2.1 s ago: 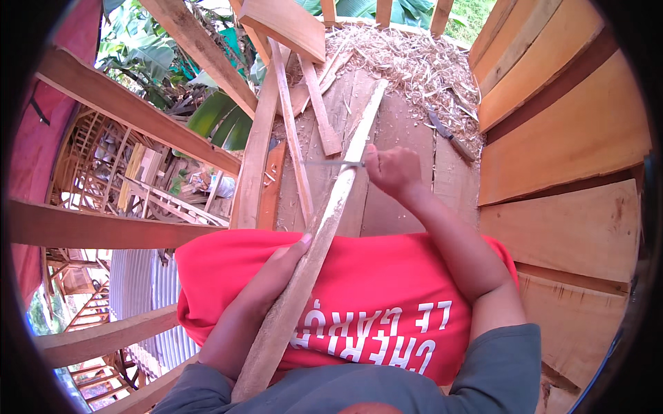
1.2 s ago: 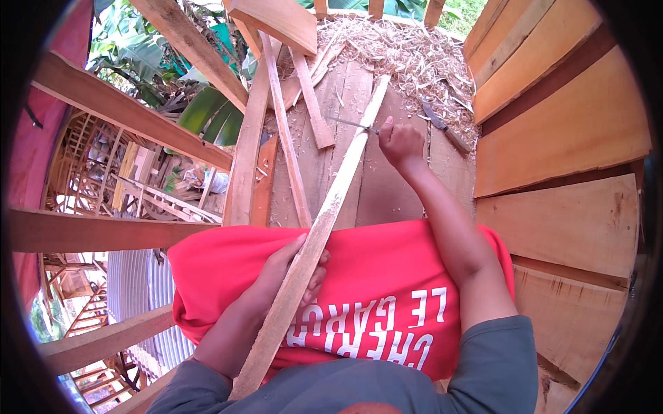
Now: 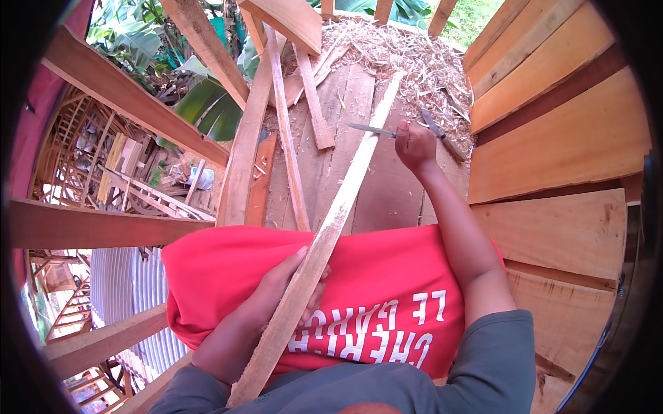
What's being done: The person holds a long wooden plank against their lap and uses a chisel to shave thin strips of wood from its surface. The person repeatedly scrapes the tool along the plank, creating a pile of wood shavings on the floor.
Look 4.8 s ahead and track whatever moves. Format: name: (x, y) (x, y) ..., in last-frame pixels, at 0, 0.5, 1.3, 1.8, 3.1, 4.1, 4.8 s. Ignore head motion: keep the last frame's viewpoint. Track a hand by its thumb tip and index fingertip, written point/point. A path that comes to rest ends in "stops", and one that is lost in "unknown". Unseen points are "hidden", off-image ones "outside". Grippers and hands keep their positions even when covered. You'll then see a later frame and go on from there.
long wooden plank with shaved edge: (331, 228) (321, 217) (310, 215) (305, 213) (288, 205) (302, 216) (301, 208)
thin-bladed carving knife: (383, 132) (360, 157) (329, 163) (345, 130) (319, 161) (321, 160) (340, 135)
left hand: (305, 246)/(321, 276) (294, 239)/(315, 268) (286, 240)/(305, 262) (280, 235)/(301, 261) (268, 231)/(288, 252) (281, 236)/(304, 252) (274, 230)/(296, 254)
right hand: (399, 122)/(401, 139) (371, 148)/(379, 151) (349, 163)/(360, 166) (352, 148)/(364, 156) (336, 165)/(354, 168) (338, 169)/(348, 171) (343, 152)/(360, 157)

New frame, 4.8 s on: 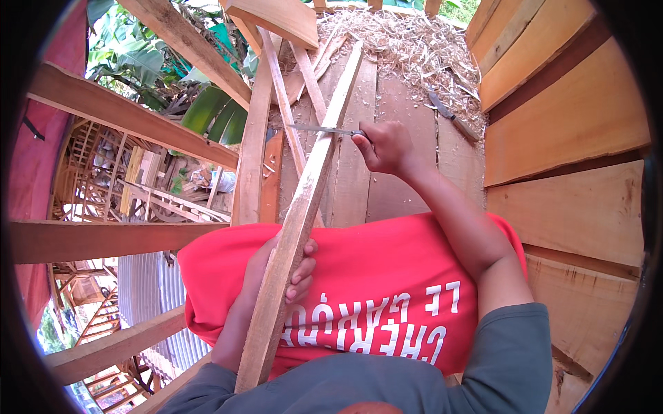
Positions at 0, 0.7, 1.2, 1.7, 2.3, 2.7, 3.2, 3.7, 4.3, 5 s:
long wooden plank with shaved edge: (305, 207) (309, 208) (310, 211) (326, 223) (314, 221) (313, 219) (316, 217) (316, 221) (319, 220) (333, 228)
thin-bladed carving knife: (340, 130) (346, 112) (352, 122) (364, 127) (359, 138) (349, 139) (354, 126) (357, 123) (353, 143) (376, 138)
left hand: (280, 231)/(302, 254) (286, 236)/(309, 255) (287, 236)/(315, 252) (302, 241)/(323, 266) (306, 249)/(322, 257) (301, 244)/(320, 255) (306, 242)/(322, 254) (306, 246)/(323, 257) (306, 255)/(321, 265) (332, 259)/(337, 259)
right hand: (345, 147)/(363, 150) (352, 130)/(369, 137) (359, 134)/(372, 142) (372, 134)/(387, 143) (369, 146)/(387, 151) (362, 144)/(378, 147) (358, 138)/(372, 143) (368, 130)/(384, 135) (369, 133)/(385, 141) (386, 138)/(403, 139)

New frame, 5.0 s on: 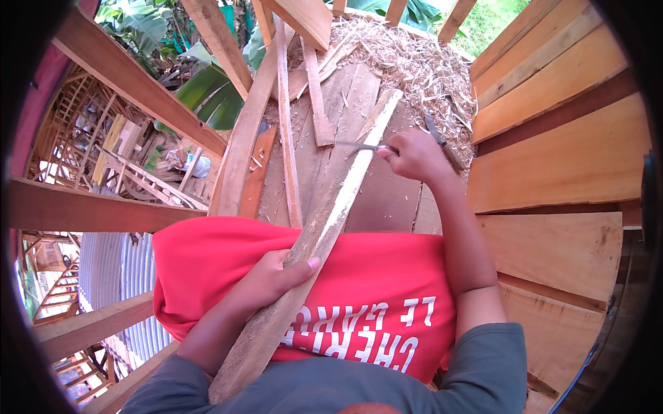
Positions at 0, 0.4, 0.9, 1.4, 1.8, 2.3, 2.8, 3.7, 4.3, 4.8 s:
long wooden plank with shaved edge: (321, 230) (318, 228) (314, 226) (311, 224) (301, 220) (304, 219) (306, 223) (317, 231) (294, 220) (301, 220)
thin-bladed carving knife: (371, 147) (379, 130) (386, 118) (362, 141) (328, 161) (335, 150) (339, 160) (379, 134) (352, 144) (367, 120)
left hand: (319, 261)/(320, 261) (313, 254)/(315, 263) (304, 254)/(310, 264) (296, 245)/(306, 263) (288, 240)/(303, 259) (287, 244)/(302, 261) (289, 249)/(301, 266) (311, 258)/(318, 262) (276, 235)/(296, 256) (286, 241)/(303, 261)
right hand: (382, 149)/(397, 153) (387, 138)/(400, 145) (388, 134)/(399, 144) (370, 147)/(382, 156) (349, 153)/(365, 161) (349, 155)/(364, 162) (351, 166)/(368, 171) (384, 147)/(400, 152) (362, 152)/(378, 160) (375, 128)/(384, 142)

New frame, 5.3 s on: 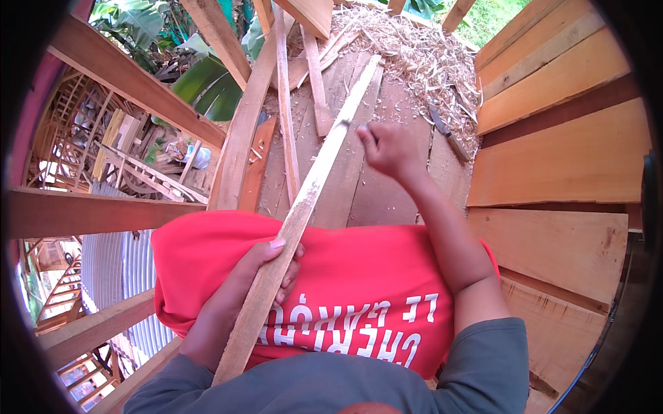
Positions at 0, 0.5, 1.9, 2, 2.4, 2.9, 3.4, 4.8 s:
long wooden plank with shaved edge: (298, 213) (319, 219) (304, 211) (310, 211) (300, 211) stops
thin-bladed carving knife: (350, 124) (395, 93) (364, 108) (385, 97) (417, 138) (409, 117) (380, 142) (399, 178)
left hand: (279, 238)/(300, 257) (296, 251)/(311, 267) (281, 238)/(303, 257) (285, 240)/(306, 259) (277, 238)/(299, 256) (278, 239)/(296, 257) stops
right hand: (364, 128)/(381, 139) (407, 100)/(403, 116) (380, 119)/(385, 132) (397, 113)/(400, 121) (426, 143)/(431, 143) (412, 135)/(419, 127) (393, 152)/(396, 140) (421, 170)/(414, 162)

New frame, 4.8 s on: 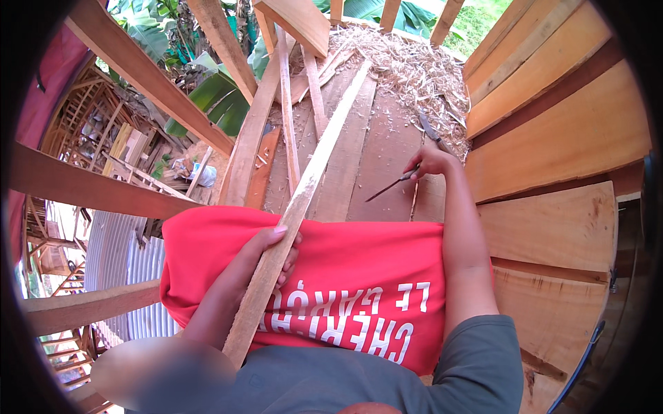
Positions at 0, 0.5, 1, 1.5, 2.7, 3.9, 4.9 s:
long wooden plank with shaved edge: (298, 204) (298, 204) (301, 202) (300, 200) (270, 175) (300, 211) (304, 204)
thin-bladed carving knife: (395, 183) (400, 182) (383, 165) (395, 120) (406, 97) (402, 100) (319, 175)
left hand: (281, 224)/(296, 245) (280, 227)/(297, 245) (282, 227)/(299, 244) (278, 227)/(297, 244) (218, 234)/(279, 214) (292, 260)/(307, 222) (288, 194)/(310, 215)
right hand: (415, 175)/(408, 168) (422, 178)/(416, 173) (403, 164)/(396, 156) (403, 135)/(404, 125) (412, 118)/(415, 125) (403, 116)/(407, 113) (346, 159)/(358, 181)

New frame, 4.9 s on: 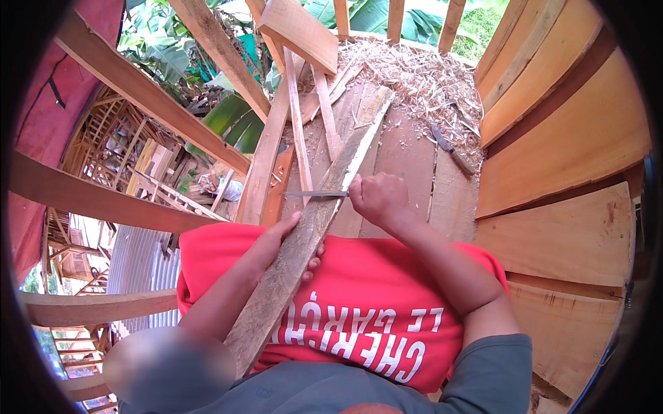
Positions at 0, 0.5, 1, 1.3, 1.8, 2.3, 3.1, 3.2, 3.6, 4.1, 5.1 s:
thin-bladed carving knife: (329, 194) (323, 198) (323, 192) (317, 203) (315, 201) (316, 196) (352, 151) (346, 153) (339, 166) (342, 170) (466, 105)
right hand: (354, 177)/(368, 197) (355, 179)/(367, 198) (357, 172)/(370, 192) (353, 177)/(366, 196) (353, 173)/(365, 195) (354, 171)/(367, 192) (370, 152)/(377, 163) (366, 159)/(372, 167) (349, 174)/(370, 183) (348, 168)/(370, 193) (462, 114)/(471, 137)

